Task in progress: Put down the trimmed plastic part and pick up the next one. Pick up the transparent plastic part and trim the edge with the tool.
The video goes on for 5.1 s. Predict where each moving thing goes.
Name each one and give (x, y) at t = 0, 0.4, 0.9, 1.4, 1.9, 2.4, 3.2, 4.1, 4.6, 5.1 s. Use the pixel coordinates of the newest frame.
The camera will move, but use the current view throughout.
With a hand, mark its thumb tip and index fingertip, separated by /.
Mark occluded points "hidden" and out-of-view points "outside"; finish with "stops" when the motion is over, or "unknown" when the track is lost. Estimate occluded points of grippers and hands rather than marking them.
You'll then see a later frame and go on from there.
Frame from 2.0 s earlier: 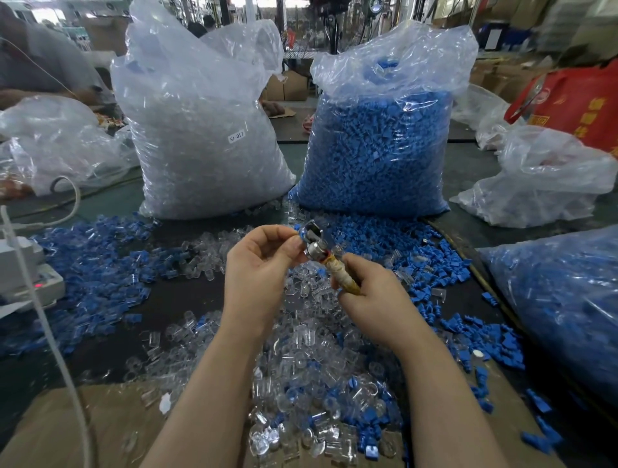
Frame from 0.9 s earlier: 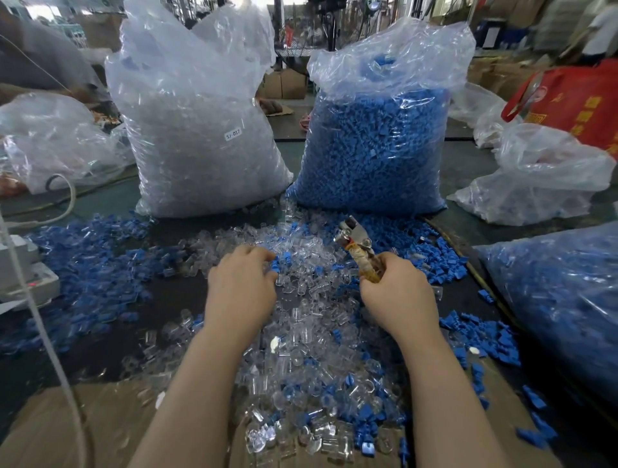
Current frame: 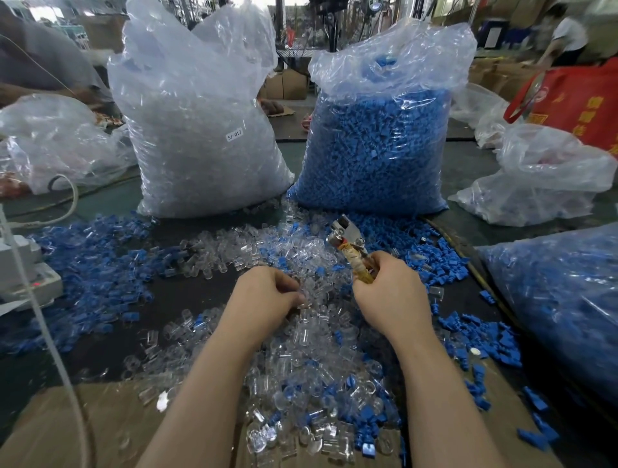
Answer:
metal pliers with taped handles: (351, 250) (348, 248) (347, 228) (355, 228) (353, 230) (348, 232) (355, 229) (339, 234) (344, 235) (332, 256)
small blue plastic insert: hidden (294, 295) (321, 256) (328, 257) (331, 256) (328, 256) (336, 256) (328, 255) (321, 254) (305, 240)
transparent plastic cap: hidden hidden hidden hidden hidden (310, 270) (314, 252) (324, 256) (319, 256) (304, 244)
left hand: (304, 295)/(304, 291) (300, 297)/(305, 289) (330, 267)/(328, 256) (308, 280)/(313, 261) (307, 289)/(312, 288) (308, 260)/(307, 264) (318, 258)/(313, 257) (324, 261)/(326, 255) (316, 256)/(315, 254) (300, 245)/(300, 243)
right hand: (358, 276)/(364, 279) (356, 276)/(362, 280) (328, 258)/(328, 262) (333, 253)/(333, 259) (336, 255)/(342, 264) (333, 255)/(340, 266) (337, 250)/(347, 266) (330, 255)/(343, 270) (329, 261)/(332, 266) (328, 292)/(334, 286)

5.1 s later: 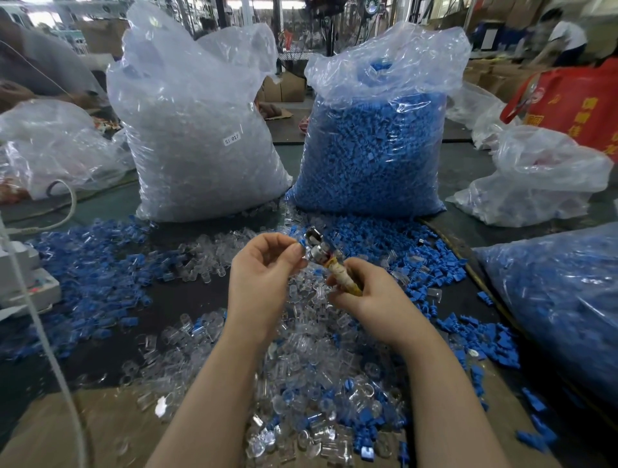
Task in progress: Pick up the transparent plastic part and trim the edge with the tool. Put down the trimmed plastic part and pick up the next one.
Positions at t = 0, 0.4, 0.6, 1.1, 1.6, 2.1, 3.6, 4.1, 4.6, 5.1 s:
metal pliers with taped handles: (330, 260) (329, 263) (329, 263) (332, 258) (345, 251) (354, 248) (353, 235) (361, 231) (355, 233) (351, 235)
transparent plastic cap: hidden hidden hidden hidden hidden hidden hidden (305, 249) (318, 251) (328, 257)
left hand: (299, 249)/(298, 246) (298, 248)/(298, 245) (298, 250)/(298, 247) (254, 251)/(252, 250) (157, 288)/(141, 289) (346, 327)/(343, 323) (328, 258)/(329, 260) (309, 245)/(307, 254) (320, 261)/(318, 254) (330, 260)/(329, 257)
right hand: (327, 295)/(333, 288) (332, 297)/(328, 289) (341, 300)/(332, 292) (338, 288)/(336, 280) (346, 281)/(347, 277) (354, 281)/(359, 278) (331, 261)/(335, 268) (337, 259)/(344, 265) (334, 255)/(342, 264) (335, 255)/(344, 267)

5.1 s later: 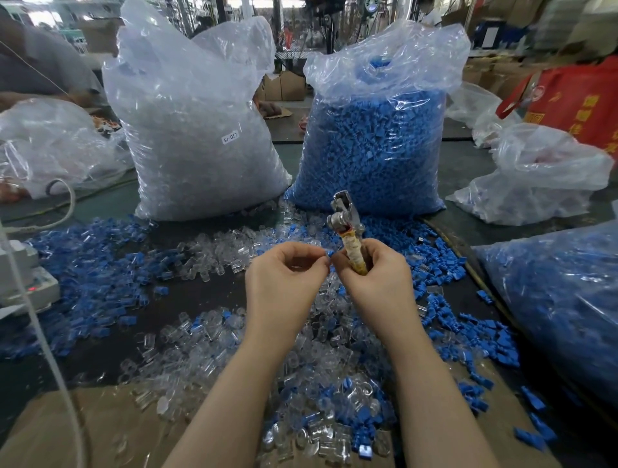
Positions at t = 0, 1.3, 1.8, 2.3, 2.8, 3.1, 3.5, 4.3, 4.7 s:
metal pliers with taped handles: (349, 234) (336, 253) (332, 256) (333, 259) (345, 248) (351, 246) stops
small blue plastic insert: (329, 254) (307, 242) (309, 236) (310, 238) hidden hidden hidden hidden hidden
transparent plastic cap: (325, 256) (306, 246) (308, 241) (309, 242) hidden hidden hidden hidden hidden
left hand: (328, 259)/(327, 255) (299, 242)/(301, 240) (303, 242)/(305, 238) (304, 242)/(308, 240) (238, 248)/(236, 244) (146, 295)/(146, 292) (255, 278)/(256, 275) (333, 317)/(336, 307) (330, 282)/(331, 283)
right hand: (332, 253)/(342, 265) (332, 289)/(333, 282) (329, 291)/(327, 282) (339, 296)/(330, 285) (345, 280)/(344, 277) (347, 276)/(353, 277) (353, 273)/(360, 276) (354, 274)/(362, 278) (350, 271)/(352, 271)

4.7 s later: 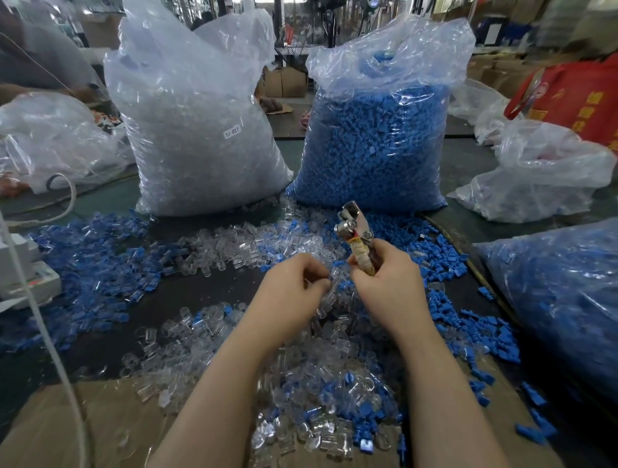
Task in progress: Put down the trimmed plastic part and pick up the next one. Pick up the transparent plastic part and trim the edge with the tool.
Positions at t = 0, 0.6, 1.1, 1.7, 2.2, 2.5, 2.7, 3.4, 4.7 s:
metal pliers with taped handles: (355, 238) (358, 232) (360, 232) (357, 233) (358, 231) (353, 233) (350, 233) (348, 239) (335, 257)
small blue plastic insert: hidden (326, 256) (335, 256) (333, 256) (331, 251) (329, 248) (331, 251) (316, 241) (310, 237)
transparent plastic cap: hidden hidden hidden (324, 265) (317, 248) (323, 246) (327, 251) (315, 244) (310, 241)
left hand: (331, 277)/(332, 278) (334, 265)/(329, 253) (322, 302)/(316, 301) (323, 264)/(324, 266) (319, 256)/(317, 250) (326, 254)/(322, 245) (331, 254)/(330, 245) (315, 248)/(313, 243) (307, 245)/(305, 237)
right hand: (352, 267)/(353, 267) (334, 252)/(334, 258) (340, 256)/(340, 255) (338, 255)/(338, 253) (335, 251)/(342, 255) (334, 249)/(346, 259) (334, 250)/(348, 264) (333, 265)/(333, 262) (339, 286)/(334, 282)

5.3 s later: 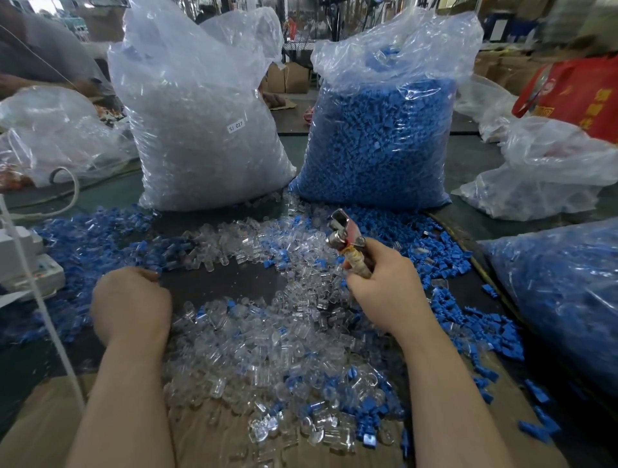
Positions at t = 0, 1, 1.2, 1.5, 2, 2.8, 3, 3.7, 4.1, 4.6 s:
metal pliers with taped handles: (349, 246) (348, 248) (346, 247) (346, 247) (347, 247) (345, 248) (345, 248) (346, 248) (337, 248) (333, 248)
small blue plastic insert: hidden hidden hidden hidden hidden hidden (294, 284) (297, 288) (318, 266) hidden
left hand: (149, 287)/(149, 277) (275, 280)/(278, 257) (280, 284)/(280, 271) (282, 284)/(286, 266) (293, 284)/(288, 275) (295, 269)/(300, 274) (277, 266)/(288, 264) (298, 286)/(298, 282) (309, 266)/(310, 269) (316, 261)/(316, 270)
right hand: (348, 272)/(347, 269) (346, 271)/(346, 267) (347, 270)/(346, 267) (346, 270)/(347, 268) (346, 269)/(348, 268) (346, 272)/(344, 268) (347, 272)/(346, 269) (346, 271)/(344, 267) (329, 266)/(333, 263) (328, 269)/(326, 266)

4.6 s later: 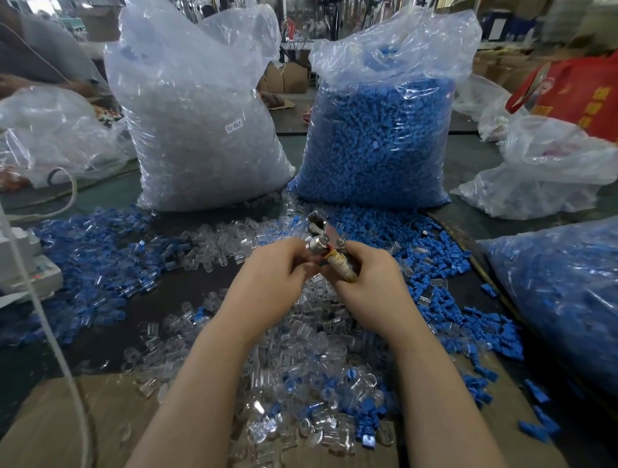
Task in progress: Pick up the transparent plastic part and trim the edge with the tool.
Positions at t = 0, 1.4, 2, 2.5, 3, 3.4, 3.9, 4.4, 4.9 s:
metal pliers with taped handles: (330, 249) (361, 226) (362, 223) (361, 223) (354, 229) (344, 245) (344, 247) (349, 243) (353, 239)
small blue plastic insert: hidden (337, 244) (332, 239) (337, 233) (325, 236) (319, 224) (321, 226) hidden hidden
transparent plastic cap: hidden (311, 251) (320, 240) (332, 235) (322, 237) (317, 228) (320, 230) hidden hidden
left hand: (313, 262)/(313, 271) (308, 253)/(312, 251) (324, 247)/(322, 244) (335, 243)/(332, 237) (323, 236)/(322, 238) (312, 229)/(314, 229) (315, 229)/(317, 229) (285, 233)/(284, 227) (151, 288)/(148, 280)
right hand: (325, 270)/(324, 266) (340, 242)/(344, 249) (340, 240)/(345, 246) (340, 234)/(345, 240) (335, 252)/(334, 250) (334, 272)/(330, 264) (343, 276)/(332, 271) (350, 271)/(343, 265) (349, 266)/(348, 263)

